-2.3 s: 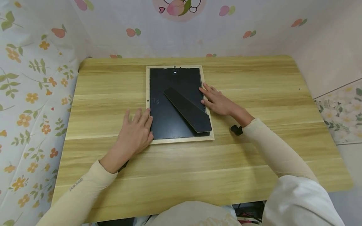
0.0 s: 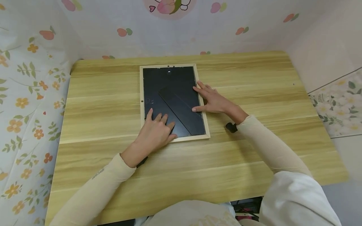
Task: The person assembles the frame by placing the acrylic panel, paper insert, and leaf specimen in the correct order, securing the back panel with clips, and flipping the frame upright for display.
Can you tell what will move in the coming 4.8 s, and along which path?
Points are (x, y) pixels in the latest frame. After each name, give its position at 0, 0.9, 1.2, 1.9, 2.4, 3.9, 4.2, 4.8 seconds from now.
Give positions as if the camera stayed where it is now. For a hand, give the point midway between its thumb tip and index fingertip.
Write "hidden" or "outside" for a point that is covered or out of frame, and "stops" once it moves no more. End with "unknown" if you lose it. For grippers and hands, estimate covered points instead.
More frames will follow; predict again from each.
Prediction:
left hand: (177, 130) (177, 130) (177, 130) (177, 130) (177, 130) (176, 130) (174, 122) (202, 100)

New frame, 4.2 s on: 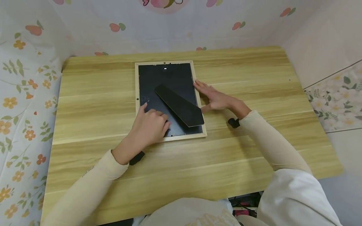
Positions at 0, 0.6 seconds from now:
left hand: (170, 120) (199, 97)

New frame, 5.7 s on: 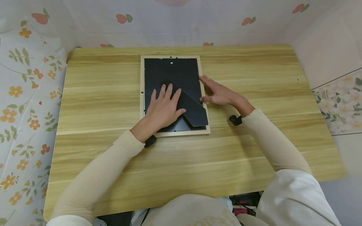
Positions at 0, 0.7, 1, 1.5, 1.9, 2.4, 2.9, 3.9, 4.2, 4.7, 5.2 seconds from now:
left hand: (184, 99) (151, 111) unknown

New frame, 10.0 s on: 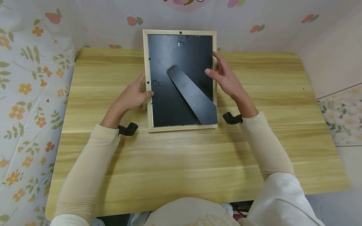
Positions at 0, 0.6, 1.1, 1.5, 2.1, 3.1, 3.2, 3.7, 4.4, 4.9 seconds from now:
wooden picture frame with black back and stand: (182, 80) (183, 68) (184, 58) (185, 51) (188, 49) (189, 54) (189, 53) (188, 52) (189, 56) (190, 56)
left hand: (153, 79) (153, 67) (151, 58) (149, 54) (145, 55) (145, 58) (145, 58) (145, 57) (145, 61) (147, 69)
right hand: (213, 59) (225, 46) (231, 40) (237, 37) (247, 41) (242, 56) (235, 60) (223, 78) (205, 94) (204, 100)

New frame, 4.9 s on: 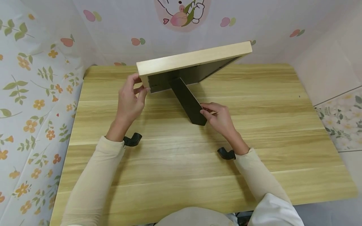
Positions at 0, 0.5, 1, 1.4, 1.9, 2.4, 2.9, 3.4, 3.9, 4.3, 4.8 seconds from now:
wooden picture frame with black back and stand: (187, 70) (187, 72) (189, 75) (188, 77) (189, 83) (191, 85) (193, 88) (193, 84) (194, 83) (195, 84) (198, 82)
left hand: (148, 82) (154, 86) (156, 90) (157, 93) (158, 97) (163, 102) (168, 108) (147, 96) (146, 98) (148, 106) (152, 114)
right hand: (202, 109) (204, 111) (203, 117) (204, 120) (221, 94) (236, 77) (237, 74) (238, 69) (239, 64) (239, 59) (243, 51)

